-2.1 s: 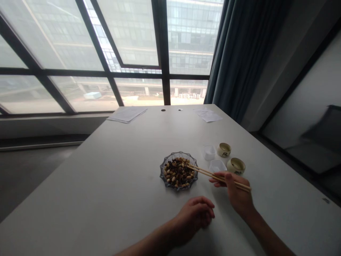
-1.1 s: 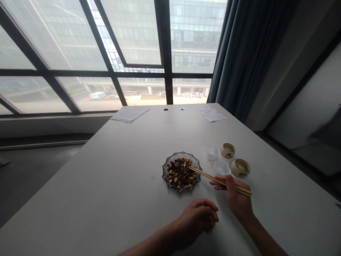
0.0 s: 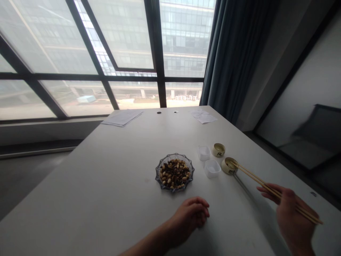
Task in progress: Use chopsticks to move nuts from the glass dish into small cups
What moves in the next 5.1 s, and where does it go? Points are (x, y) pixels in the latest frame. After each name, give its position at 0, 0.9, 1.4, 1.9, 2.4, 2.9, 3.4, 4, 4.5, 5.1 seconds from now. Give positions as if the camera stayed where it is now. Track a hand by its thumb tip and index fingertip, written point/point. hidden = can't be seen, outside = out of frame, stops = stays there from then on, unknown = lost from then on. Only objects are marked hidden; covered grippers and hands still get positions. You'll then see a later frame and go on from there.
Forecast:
pair of wooden chopsticks: (274, 192) (203, 177) (205, 177) (279, 195) (273, 193) (206, 178) (196, 175) (249, 184) (273, 195) (235, 183)
small dark nut: hidden hidden hidden hidden hidden hidden hidden (208, 157) (230, 165) hidden
right hand: (285, 187)/(269, 187) (206, 172)/(199, 176) (210, 171)/(202, 175) (292, 188)/(272, 188) (286, 189)/(269, 189) (209, 178)/(202, 181) (197, 174)/(192, 178) (254, 178)/(241, 176) (285, 191)/(269, 190) (247, 178)/(233, 178)

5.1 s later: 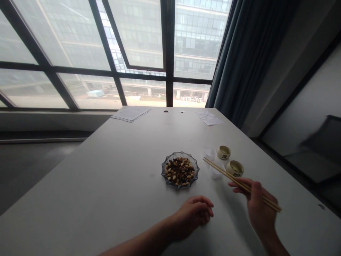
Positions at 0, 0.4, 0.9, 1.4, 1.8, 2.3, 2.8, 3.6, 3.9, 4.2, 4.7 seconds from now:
pair of wooden chopsticks: (241, 185) (203, 169) (195, 166) (195, 164) (199, 165) (212, 169) (195, 166) (194, 167) (206, 169) (267, 190) (280, 202)
small dark nut: hidden hidden hidden hidden hidden hidden hidden hidden (180, 155) (220, 155) hidden
right hand: (254, 181)/(238, 180) (207, 164)/(200, 167) (198, 161)/(193, 167) (197, 156)/(193, 163) (203, 156)/(197, 163) (217, 162)/(209, 165) (195, 161)/(191, 165) (195, 164)/(189, 167) (208, 165)/(201, 165) (275, 183)/(257, 181) (293, 196)/(276, 197)

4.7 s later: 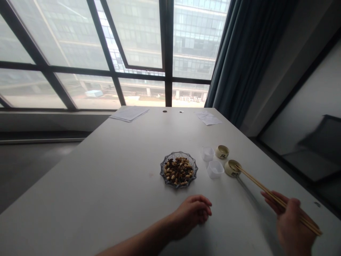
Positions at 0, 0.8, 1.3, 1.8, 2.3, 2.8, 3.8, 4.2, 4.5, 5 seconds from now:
pair of wooden chopsticks: (277, 199) (274, 199) (237, 180) (189, 166) (189, 167) (192, 165) (189, 162) (190, 161) (189, 162) (198, 159)
right hand: (288, 194)/(273, 195) (282, 194)/(269, 194) (247, 177)/(233, 175) (189, 165)/(186, 171) (190, 164)/(187, 172) (192, 160)/(191, 170) (185, 162)/(185, 168) (188, 159)/(188, 168) (187, 160)/(188, 169) (198, 156)/(192, 162)

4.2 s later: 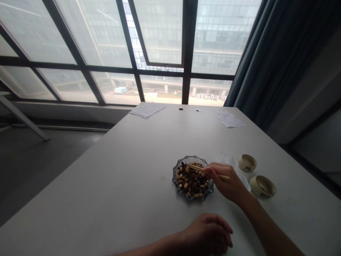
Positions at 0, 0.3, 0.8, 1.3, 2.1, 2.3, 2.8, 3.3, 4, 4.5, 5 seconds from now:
pair of wooden chopsticks: (208, 172) (207, 173) (220, 172) outside (337, 234) (282, 205) (218, 189) (216, 190) (221, 192) (227, 195) (274, 215)
small dark nut: hidden hidden (191, 159) (266, 175) hidden hidden hidden hidden hidden hidden hidden
right hand: (206, 169)/(205, 179) (206, 171)/(205, 181) (220, 170)/(212, 175) outside outside/(324, 223) (303, 202)/(276, 197) (224, 185)/(214, 189) (221, 187)/(211, 189) (226, 188)/(215, 191) (237, 190)/(224, 193) unknown

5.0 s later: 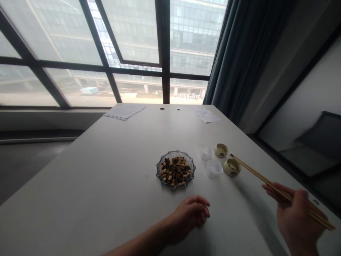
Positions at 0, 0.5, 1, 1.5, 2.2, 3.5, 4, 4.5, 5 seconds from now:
pair of wooden chopsticks: (237, 186) (273, 193) (206, 178) (192, 175) (190, 176) hidden (269, 182) (203, 171) (190, 175)
left hand: (206, 211)/(208, 206) (206, 211)/(208, 207) (206, 212)/(209, 207) (205, 212)/(209, 209) (203, 223)/(212, 213) (199, 218)/(207, 206) (199, 218)/(207, 205) (201, 218)/(207, 205) (204, 218)/(208, 206)

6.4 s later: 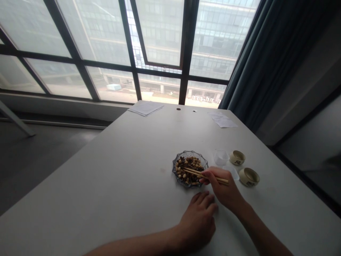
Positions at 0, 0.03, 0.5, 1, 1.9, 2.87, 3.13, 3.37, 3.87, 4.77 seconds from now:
pair of wooden chopsticks: (206, 176) (206, 176) (243, 185) (317, 220) (214, 182) (208, 179) (209, 180) (215, 179) (225, 181) (216, 180)
small dark nut: hidden hidden (201, 163) (258, 172) hidden hidden hidden hidden hidden hidden
right hand: (205, 171)/(201, 181) (205, 171)/(201, 181) (250, 178)/(237, 178) (334, 220)/(313, 217) (217, 184)/(210, 184) (208, 181)/(202, 182) (212, 179)/(204, 181) (220, 175)/(211, 178) (237, 177)/(225, 180) (223, 176)/(215, 178)

